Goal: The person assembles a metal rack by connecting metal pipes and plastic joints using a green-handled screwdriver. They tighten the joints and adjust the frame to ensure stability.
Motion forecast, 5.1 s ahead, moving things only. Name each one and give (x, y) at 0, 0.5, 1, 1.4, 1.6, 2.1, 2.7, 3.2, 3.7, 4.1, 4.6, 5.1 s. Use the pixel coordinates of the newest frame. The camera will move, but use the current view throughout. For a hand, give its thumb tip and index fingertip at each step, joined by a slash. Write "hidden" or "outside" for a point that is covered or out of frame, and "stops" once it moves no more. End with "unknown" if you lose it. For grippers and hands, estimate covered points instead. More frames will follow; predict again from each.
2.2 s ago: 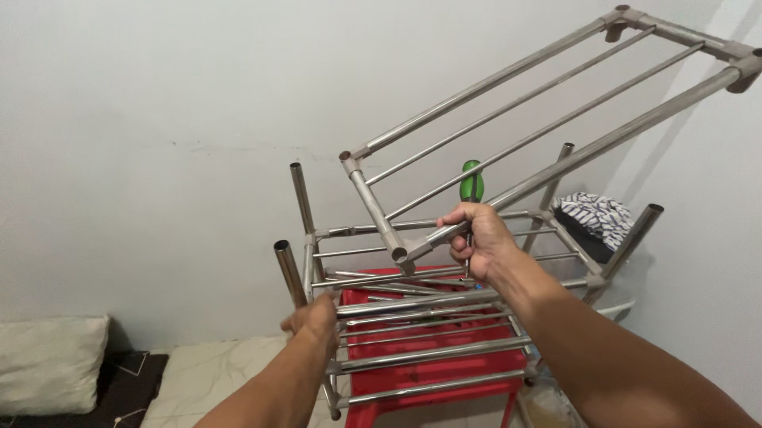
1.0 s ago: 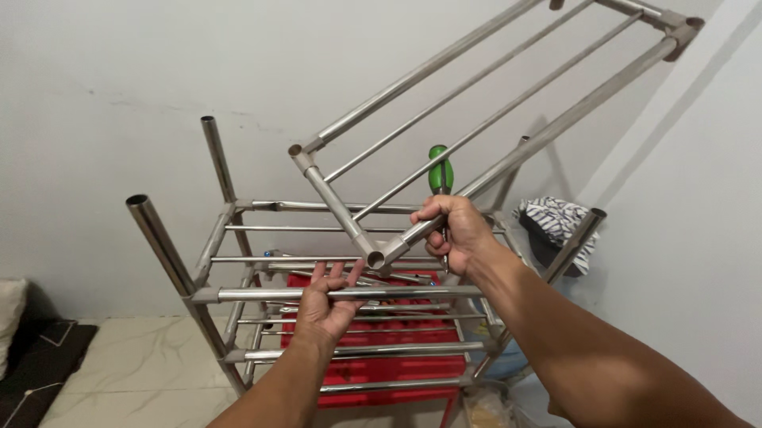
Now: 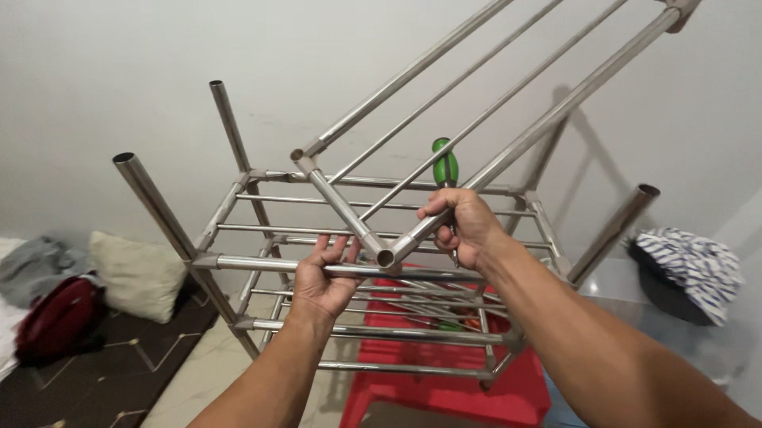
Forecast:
multi-tier metal rack with upright posts: (381, 262) (283, 258) (175, 246) (150, 259) (167, 274) (197, 300) (212, 310) (226, 319) (213, 329) stops
rectangular metal shelf panel: (482, 109) (424, 109) (339, 128) (293, 136) (284, 155) (266, 209) (275, 218) (281, 230) (279, 202) (277, 158) (359, 138) (424, 148)
large green-handled screwdriver: (449, 190) (394, 188) (310, 200) (270, 208) (264, 223) (252, 259) (266, 265) (267, 279) (252, 257) (253, 221) (424, 213) (525, 193)
left hand: (340, 251)/(328, 228) (250, 243)/(234, 231) (147, 229)/(147, 215) (120, 245)/(127, 232) (136, 267)/(145, 250) (180, 295)/(187, 279) (196, 305)/(202, 292) (211, 312)/(211, 302) (184, 268)/(222, 284) (170, 201)/(201, 223) (229, 175)/(248, 201) (252, 171)/(271, 201)
right hand: (432, 204)/(436, 204) (379, 204)/(384, 200) (297, 212)/(299, 212) (258, 221)/(264, 215) (253, 235)/(260, 228) (243, 270)/(250, 264) (256, 278)/(264, 270) (256, 292)/(264, 284) (238, 271)/(247, 265) (237, 236)/(245, 232) (426, 184)/(416, 218) (507, 174)/(514, 186)

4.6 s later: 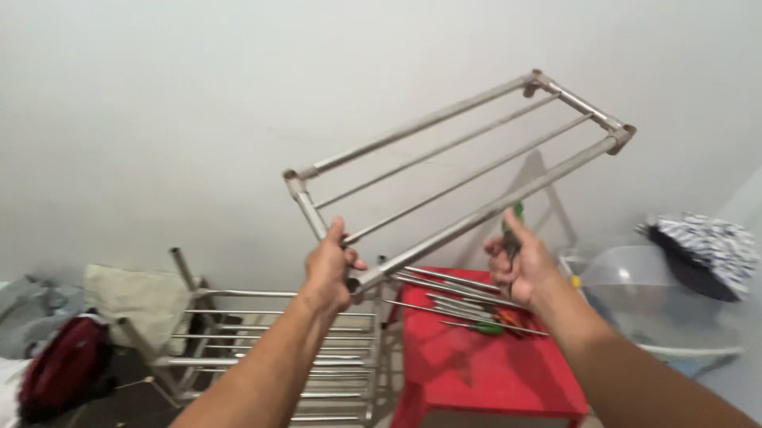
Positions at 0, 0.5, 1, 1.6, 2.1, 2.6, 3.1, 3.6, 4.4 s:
rectangular metal shelf panel: (458, 176) (511, 179) (509, 176) (525, 170) (532, 174) (533, 178) (530, 176) (525, 181) (526, 199)
large green-handled screwdriver: (512, 238) (595, 213) (580, 220) (584, 203) (585, 207) (584, 209) (581, 212) (580, 216) (578, 185)
left hand: (338, 216)/(352, 237) (361, 211)/(374, 236) (358, 194)/(358, 223) (384, 192)/(383, 211) (360, 168)/(381, 182) (369, 156)/(383, 165) (373, 140)/(380, 151) (368, 145)/(374, 153) (525, 71)/(462, 70)
right hand: (513, 212)/(502, 241) (577, 196)/(582, 206) (564, 210)/(564, 218) (571, 201)/(570, 209) (574, 207)/(576, 213) (572, 210)/(574, 215) (567, 212)/(568, 218) (566, 218)/(568, 221) (570, 204)/(568, 196)

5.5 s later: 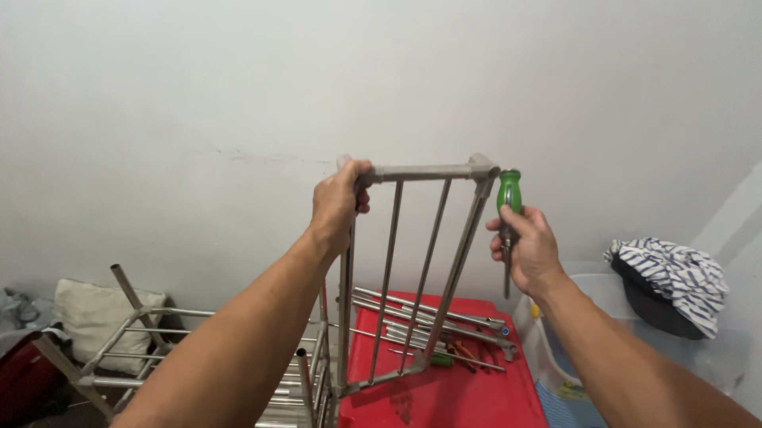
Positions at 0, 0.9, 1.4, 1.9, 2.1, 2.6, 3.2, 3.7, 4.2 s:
rectangular metal shelf panel: (407, 273) (417, 302) (421, 317) (421, 316) (415, 314) (429, 304) (418, 301) (418, 297) (411, 292)
large green-handled screwdriver: (508, 220) (434, 217) (434, 217) (433, 217) (432, 213) (438, 196) (440, 195) (486, 184) (504, 182)
left hand: (365, 163)/(368, 181) (388, 206)/(392, 219) (383, 203)/(391, 211) (391, 206)/(392, 214) (400, 204)/(388, 207) (396, 175)/(392, 185) (396, 173)/(396, 177) (414, 185)/(421, 187) (426, 180)/(429, 195)
right hand: (507, 209)/(510, 212) (403, 232)/(423, 237) (405, 234)/(422, 238) (405, 232)/(421, 236) (405, 230)/(416, 231) (408, 209)/(431, 207) (421, 216)/(432, 210) (451, 198)/(471, 203) (476, 183)/(471, 196)

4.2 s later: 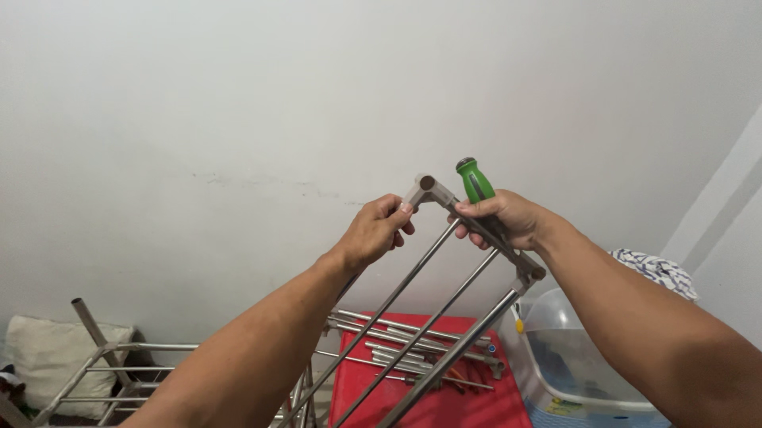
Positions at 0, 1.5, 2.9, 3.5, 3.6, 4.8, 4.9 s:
rectangular metal shelf panel: (399, 319) (398, 317) (402, 278) (379, 291) (377, 293) (404, 331) (406, 330)
large green-handled screwdriver: (486, 204) (495, 197) (565, 266) (539, 280) (521, 277) (434, 254) (435, 255)
left hand: (410, 204)/(413, 218) (426, 189)/(424, 192) (246, 215)/(241, 221) (283, 217)/(276, 213) (287, 218)/(281, 219) (308, 244)/(303, 243) (308, 246)/(302, 245)
right hand: (459, 206)/(454, 218) (461, 191)/(466, 209) (547, 245)/(543, 257) (518, 264)/(526, 273) (500, 266)/(503, 277) (406, 257)/(416, 256) (406, 257)/(415, 256)

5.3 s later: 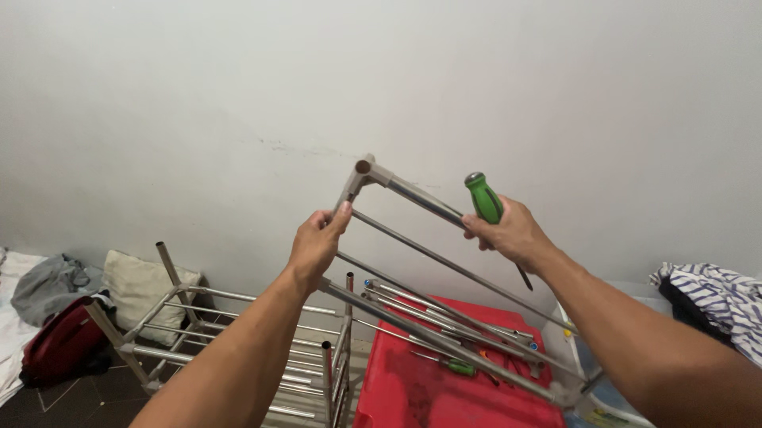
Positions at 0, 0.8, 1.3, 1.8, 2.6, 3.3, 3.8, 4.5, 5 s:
rectangular metal shelf panel: (455, 295) (442, 255) (427, 245) (408, 256) (413, 299) (412, 309) (402, 305) (401, 312) (401, 318)
large green-handled screwdriver: (494, 219) (480, 184) (486, 181) (490, 221) (510, 287) (511, 286) (500, 280) (486, 301) (477, 279)
left hand: (348, 205)/(346, 225) (331, 213)/(299, 222) (327, 208)/(295, 238) (350, 185)/(304, 199) (409, 236)/(356, 224) (410, 252)/(364, 234) (440, 259)/(429, 243) (445, 253)/(447, 252) (445, 259)/(445, 259)
right hand: (465, 219)/(474, 221) (443, 185)/(459, 182) (452, 177)/(463, 180) (460, 221)/(467, 216) (482, 280)/(486, 273) (484, 277)/(489, 270) (472, 274)/(478, 265) (481, 309)/(476, 301) (474, 267)/(463, 287)

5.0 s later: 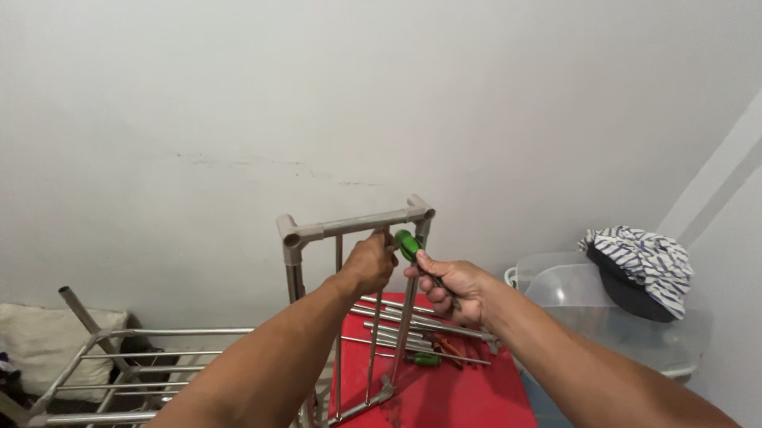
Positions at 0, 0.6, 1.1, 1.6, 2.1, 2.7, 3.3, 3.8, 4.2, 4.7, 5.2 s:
rectangular metal shelf panel: (357, 315) (358, 316) (359, 315) (358, 315) (361, 315) (363, 313) (363, 312) (359, 305) (374, 284) (377, 272) (385, 272)
large green-handled screwdriver: (425, 264) (420, 262) (422, 255) (424, 251) (422, 248) (426, 259) (441, 277) (479, 312) (475, 233) (436, 200) (407, 184)
left hand: (392, 249)/(392, 248) (392, 258)/(390, 256) (393, 261)/(391, 257) (389, 257)/(389, 258) (397, 261)/(395, 263) (399, 264)/(396, 261) (395, 265)/(395, 270) (386, 246)/(389, 247) (382, 210)/(385, 212) (347, 203)/(351, 203) (321, 217)/(324, 225)
right hand: (420, 252)/(413, 274) (421, 262)/(413, 277) (423, 255)/(408, 268) (428, 256)/(415, 270) (427, 249)/(414, 262) (433, 262)/(420, 275) (449, 290)/(437, 296) (478, 352)/(484, 339) (445, 264)/(460, 255) (413, 229)/(441, 227) (392, 213)/(422, 207)

